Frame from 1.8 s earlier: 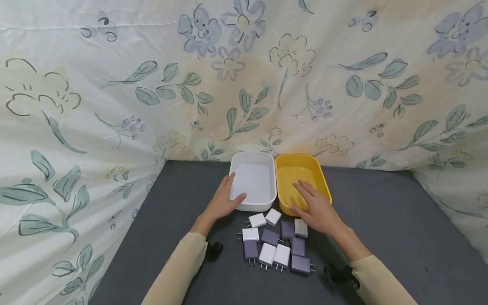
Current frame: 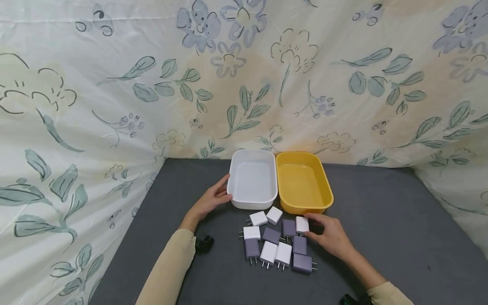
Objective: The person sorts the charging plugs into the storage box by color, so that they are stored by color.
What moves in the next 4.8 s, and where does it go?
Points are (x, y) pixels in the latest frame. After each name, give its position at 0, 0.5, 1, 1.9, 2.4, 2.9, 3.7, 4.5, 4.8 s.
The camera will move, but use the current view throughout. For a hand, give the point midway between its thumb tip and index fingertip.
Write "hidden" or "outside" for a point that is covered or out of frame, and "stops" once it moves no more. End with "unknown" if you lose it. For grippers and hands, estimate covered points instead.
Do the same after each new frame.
white charging plug: (302, 225) (302, 224) (306, 223) (288, 214) (276, 203) (264, 193) (255, 190) (252, 191) (259, 196)
right hand: (307, 226) (306, 226) (309, 224) (291, 214) (279, 204) (267, 193) (257, 190) stops

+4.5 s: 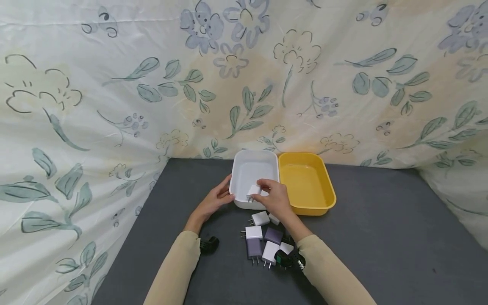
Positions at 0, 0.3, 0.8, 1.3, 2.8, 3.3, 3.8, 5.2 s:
right hand: (256, 190) (257, 191) (263, 196) (273, 205) (290, 224) (291, 228) (292, 229) (290, 219)

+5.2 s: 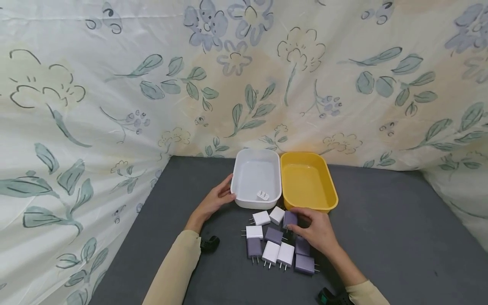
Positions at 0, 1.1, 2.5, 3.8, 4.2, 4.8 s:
purple charging plug: (290, 220) (295, 208) (301, 195) (300, 203) stops
right hand: (292, 219) (297, 207) (304, 193) (306, 195) (304, 200) (301, 208)

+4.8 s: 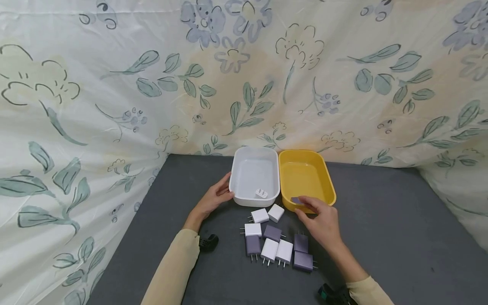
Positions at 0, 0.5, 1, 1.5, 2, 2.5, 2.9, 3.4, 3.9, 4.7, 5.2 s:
purple charging plug: (300, 243) (300, 243) (300, 243) (300, 242) (301, 241) (303, 238) (303, 237) (303, 237) (302, 235) (302, 229) (304, 225)
right hand: (300, 206) (299, 215) (296, 229) (299, 238) (302, 240) (305, 237) (306, 236) (306, 237) (306, 236) (306, 231) (307, 226)

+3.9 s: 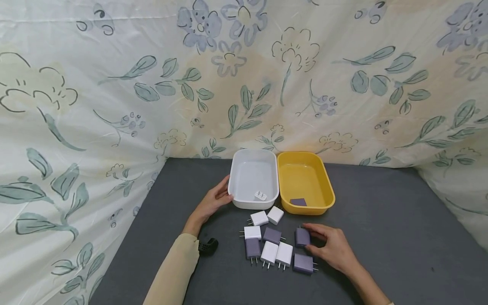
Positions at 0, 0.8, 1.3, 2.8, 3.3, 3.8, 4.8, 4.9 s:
purple charging plug: (302, 237) (302, 231) (303, 226) (311, 207) (314, 202) (315, 199) stops
right hand: (306, 238) (306, 232) (307, 228) (317, 209) (321, 204) (321, 199) stops

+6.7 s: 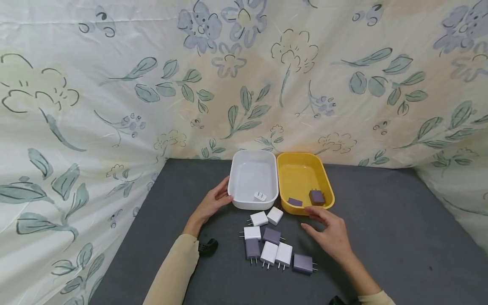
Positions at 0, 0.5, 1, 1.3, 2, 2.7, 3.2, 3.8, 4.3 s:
right hand: (306, 219) (306, 222) (293, 229) (287, 230) (279, 233) stops

